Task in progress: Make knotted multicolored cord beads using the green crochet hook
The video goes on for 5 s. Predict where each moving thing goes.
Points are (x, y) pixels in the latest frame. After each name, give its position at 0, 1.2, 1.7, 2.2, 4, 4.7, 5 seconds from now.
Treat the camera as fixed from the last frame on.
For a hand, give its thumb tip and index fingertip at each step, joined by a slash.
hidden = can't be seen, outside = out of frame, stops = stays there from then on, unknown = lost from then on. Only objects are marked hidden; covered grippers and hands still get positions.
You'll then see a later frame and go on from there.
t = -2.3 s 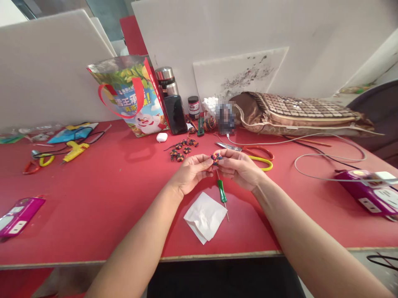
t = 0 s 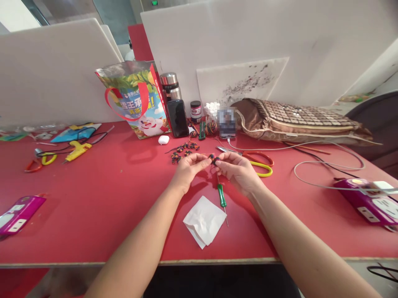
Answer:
knotted multicolored cord bead with loose ends: (213, 159) (213, 162) (207, 168) (195, 165) (212, 165) (203, 166) (204, 169)
large scissors with yellow and red handles: (247, 159) (247, 159) (247, 159) (244, 159) (255, 198) (266, 184) (256, 175)
left hand: (212, 159)/(207, 160) (212, 163)/(210, 158) (211, 163)/(207, 162) (202, 155)/(198, 158) (216, 152)/(223, 155) (205, 153)/(213, 156) (209, 154)/(216, 158)
right hand: (216, 162)/(221, 160) (219, 157)/(222, 163) (224, 158)/(222, 158) (257, 168)/(248, 159) (258, 204)/(265, 226) (266, 190)/(277, 197) (248, 175)/(245, 179)

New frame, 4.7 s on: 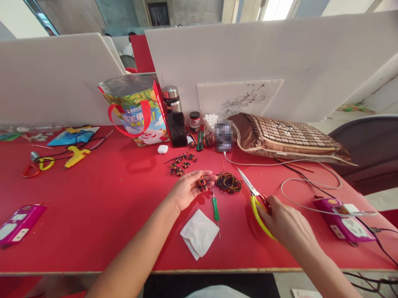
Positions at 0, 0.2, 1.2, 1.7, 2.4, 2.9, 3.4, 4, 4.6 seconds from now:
large scissors with yellow and red handles: (257, 199) (249, 195) (253, 195) stops
left hand: (205, 172)/(211, 174) (208, 174)/(214, 177) (200, 171)/(205, 173) (207, 176)/(203, 170) (206, 176)/(201, 175) (208, 177)/(202, 178) (207, 177)/(202, 179) (210, 178)/(205, 181) (209, 180)/(204, 182)
right hand: (257, 206)/(266, 213) (242, 195)/(239, 196) (200, 187)/(198, 184) (206, 179)/(204, 182) (207, 179)/(203, 182) (208, 179)/(204, 183) (208, 180)/(204, 184) (213, 176)/(210, 180) (208, 179)/(206, 181)

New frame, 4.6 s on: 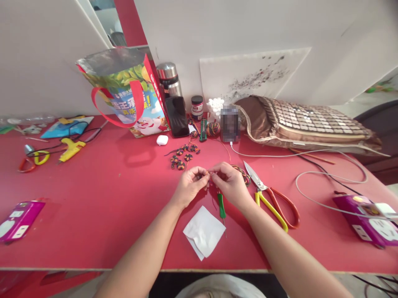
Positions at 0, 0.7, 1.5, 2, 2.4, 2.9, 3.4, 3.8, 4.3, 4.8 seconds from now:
right hand: (212, 174)/(210, 176) (211, 175)/(207, 173) (210, 175)/(206, 168) (208, 171)/(211, 177) (214, 166)/(214, 172) (222, 161)/(221, 168) (222, 161)/(225, 167) (222, 161)/(225, 168) (221, 162)/(224, 169) (218, 167)/(220, 172)

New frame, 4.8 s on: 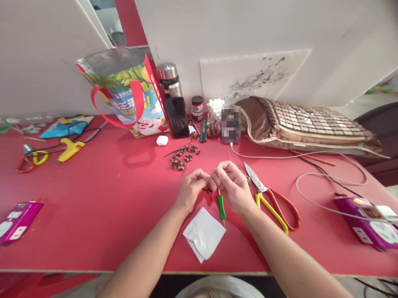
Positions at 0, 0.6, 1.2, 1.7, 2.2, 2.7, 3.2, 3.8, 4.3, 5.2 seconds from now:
knotted multicolored cord bead with loose ends: (209, 189) (215, 185) (209, 183) (210, 183) (208, 186) (201, 175) (205, 178) (209, 184) (211, 186) (208, 187)
left hand: (209, 183)/(208, 184) (216, 181)/(211, 182) (207, 178)/(206, 178) (212, 177)/(208, 179) (210, 181)/(209, 184) (205, 175)/(200, 169) (211, 179)/(203, 175) (214, 189)/(206, 180) (213, 191)/(208, 181) (211, 185)/(205, 180)
right hand: (218, 168)/(220, 174) (229, 161)/(231, 165) (217, 176)/(216, 182) (213, 178)/(212, 183) (214, 179)/(213, 184) (220, 168)/(218, 164) (208, 181)/(209, 180) (210, 183)/(214, 180) (216, 180)/(214, 179) (212, 189)/(215, 184)

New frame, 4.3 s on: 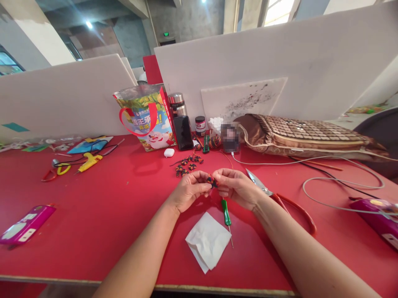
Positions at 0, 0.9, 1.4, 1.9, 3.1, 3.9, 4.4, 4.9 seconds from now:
knotted multicolored cord bead with loose ends: (213, 183) (210, 184) (207, 187) (210, 179) (212, 179) (211, 180) (212, 175) (211, 174)
left hand: (214, 186)/(210, 180) (212, 181)/(207, 180) (212, 179)/(208, 181) (204, 170)/(208, 174) (213, 180)/(210, 179) stops
right hand: (216, 173)/(215, 178) (212, 182)/(217, 183) (209, 187)/(214, 186) (214, 179)/(221, 180) (213, 180)/(218, 178) (214, 177)/(219, 181) (216, 174)/(219, 178) (215, 174)/(220, 178)

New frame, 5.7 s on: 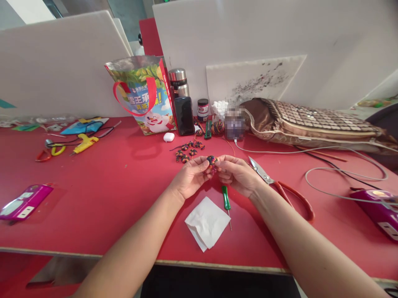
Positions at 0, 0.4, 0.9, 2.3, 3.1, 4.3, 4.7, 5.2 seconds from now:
right hand: (215, 163)/(221, 165) (215, 161)/(222, 165) (212, 165)/(218, 167) (215, 165)/(210, 154) (219, 159)/(219, 158) (217, 161)/(216, 163) (218, 160)/(217, 162) (212, 163)/(215, 165)

